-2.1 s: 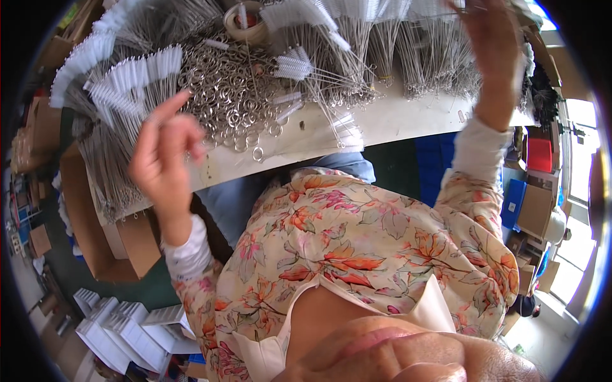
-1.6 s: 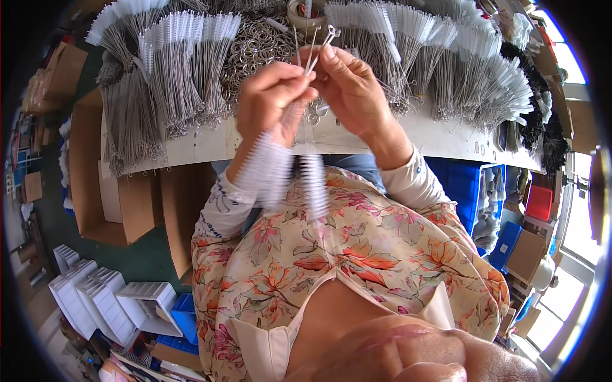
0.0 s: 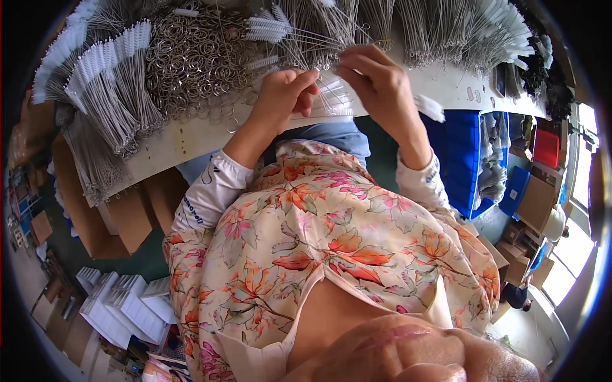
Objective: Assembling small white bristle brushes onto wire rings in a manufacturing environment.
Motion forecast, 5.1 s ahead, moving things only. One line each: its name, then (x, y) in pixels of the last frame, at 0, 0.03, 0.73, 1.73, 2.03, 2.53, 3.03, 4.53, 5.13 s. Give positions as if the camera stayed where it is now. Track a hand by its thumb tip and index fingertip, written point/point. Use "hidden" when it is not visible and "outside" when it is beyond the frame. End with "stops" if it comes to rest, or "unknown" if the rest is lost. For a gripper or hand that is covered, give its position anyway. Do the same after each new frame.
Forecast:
bunch of white bristle brushes: (382, 91) (383, 86) (371, 53) (295, 109) (274, 110) (204, 121) (164, 133) (119, 208) (154, 208)
small set of thin white brushes: (327, 94) (328, 94) (315, 83) (279, 106) hidden hidden hidden hidden hidden
metal ring: hidden hidden hidden (228, 124) (197, 122) (166, 121) (130, 117) (97, 192) (155, 174)
left hand: (313, 71)/(317, 84) (314, 68)/(320, 83) (295, 34)/(304, 36) (226, 122)/(224, 123) (192, 123)/(191, 110) (169, 124)/(141, 100) (110, 132)/(96, 98) (75, 188)/(86, 174) (163, 179)/(161, 172)
right hand: (346, 73)/(346, 70) (338, 65)/(337, 62) (313, 50)/(313, 50) (246, 131)/(246, 126) (233, 128)/(234, 122) (197, 109)/(196, 114) (143, 125)/(146, 118) (158, 142)/(152, 132) (148, 164)/(156, 172)

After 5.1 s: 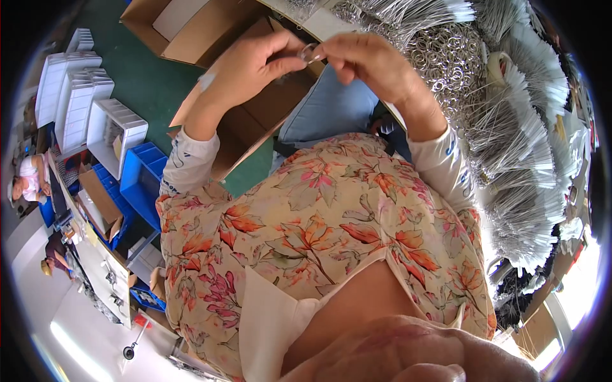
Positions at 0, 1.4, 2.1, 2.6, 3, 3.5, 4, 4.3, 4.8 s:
right hand: (335, 46)/(319, 56) (559, 109)/(555, 108) (531, 73)/(530, 79) (558, 135)/(555, 140) (544, 154)/(548, 150) (570, 148)/(569, 154) (546, 127)/(549, 125) (554, 134)/(555, 137) unknown

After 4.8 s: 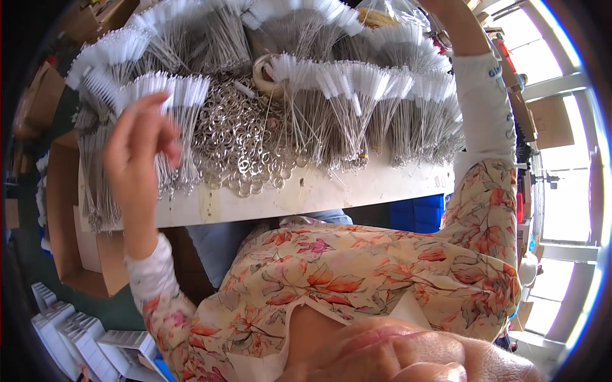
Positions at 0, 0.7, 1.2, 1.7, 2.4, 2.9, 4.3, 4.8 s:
small set of thin white brushes: (120, 110) (317, 174) (302, 207) (362, 164) (279, 180) (270, 197) (264, 202) (287, 185)
metal ring: hidden hidden hidden (240, 158) (240, 166) (253, 192) (244, 195) (238, 185)
left hand: (150, 113)/(163, 100) (304, 188)/(306, 175) (283, 217)/(279, 206) (238, 165)/(241, 157) (227, 164)/(236, 165) (245, 180)/(249, 169) (238, 199)/(240, 181) (222, 175)/(224, 159)
right hand: outside (327, 141)/(313, 145) (296, 208)/(298, 208) (312, 187)/(315, 187) (266, 180)/(262, 178) (260, 198)/(257, 198) (256, 204)/(253, 205) (250, 190)/(248, 186)

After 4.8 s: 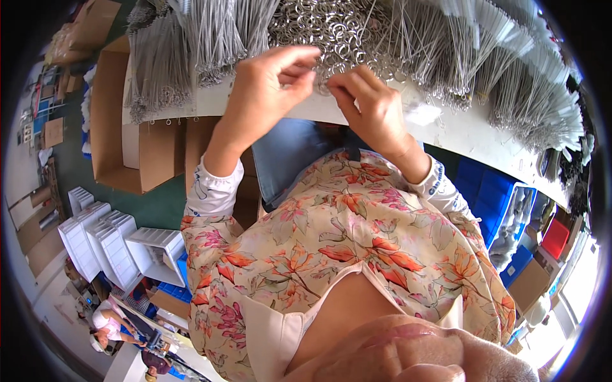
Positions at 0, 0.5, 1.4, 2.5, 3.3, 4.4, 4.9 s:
small set of thin white brushes: (378, 103) (388, 95) stops
bunch of white bristle brushes: hidden hidden hidden (112, 45) (124, 5) outside (498, 48)
left hand: (304, 66)/(310, 47) (227, 4)/(215, 8) (150, 61)/(150, 61) (128, 47)/(126, 35) (137, 10)/outside outside (481, 67)/(486, 55)
right hand: (335, 94)/(334, 88) (358, 16)/(373, 15) (520, 62)/(515, 56) (524, 56)/(520, 53) (556, 93)/(558, 94) (587, 144)/(585, 142) (521, 88)/(506, 59)

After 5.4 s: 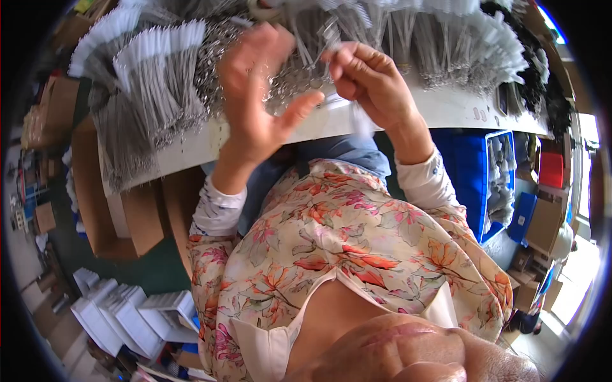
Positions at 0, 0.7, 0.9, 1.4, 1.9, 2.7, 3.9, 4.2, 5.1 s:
small set of thin white brushes: (330, 100) (330, 100) (311, 109) hidden hidden hidden hidden hidden hidden
metal ring: hidden (247, 130) (251, 132) (238, 110) (225, 80) (209, 89) hidden hidden hidden
bunch of white bristle brushes: (349, 86) (402, 110) (335, 120) (275, 115) (238, 101) (248, 105) (205, 194) (215, 172) hidden
left hand: (325, 95)/(297, 40) (256, 132)/(250, 128) (249, 127)/(243, 129) (232, 113)/(239, 97) (215, 86)/(211, 56) (184, 89)/(201, 75) (229, 173)/(229, 172) (203, 189)/(203, 190) (152, 9)/(143, 19)
right hand: (340, 60)/(325, 66) (344, 124)/(341, 120) (284, 134)/(284, 131) (260, 113)/(257, 113) (236, 78)/(233, 81) (234, 86)/(227, 85) (260, 143)/(260, 141) (261, 143)/(259, 142) outside

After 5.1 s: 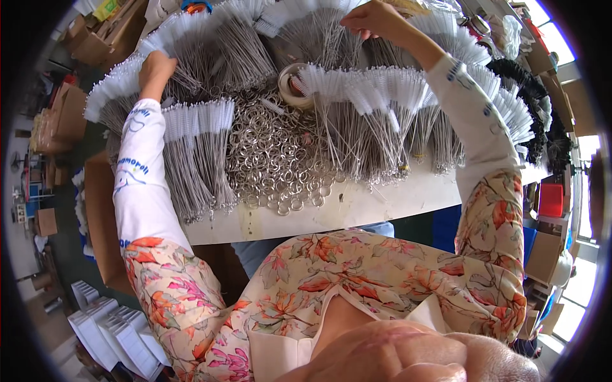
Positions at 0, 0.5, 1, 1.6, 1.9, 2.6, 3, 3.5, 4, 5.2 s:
bunch of white bristle brushes: hidden (180, 31) (215, 50) (136, 15) (131, 55) (155, 139) (360, 127) (367, 202) (341, 237) (349, 231)
left hand: (173, 59)/(164, 68) (172, 17)/(170, 19) (222, 41)/(220, 44) (165, 16)/(167, 16) (130, 88)/(142, 72) (166, 168)/(185, 160) (363, 133)/(367, 116) (336, 215)/(338, 207) (325, 241)/(322, 235) (293, 223)/(297, 211)
right hand: (347, 24)/(352, 28) (341, 6)/(347, 10) (399, 20)/(398, 15) (390, 27)/(392, 24) (467, 5)/(464, 8) (524, 84)/(519, 75) (364, 129)/(343, 120) (361, 180)/(352, 185) (333, 235)/(336, 236) (310, 242)/(309, 238)

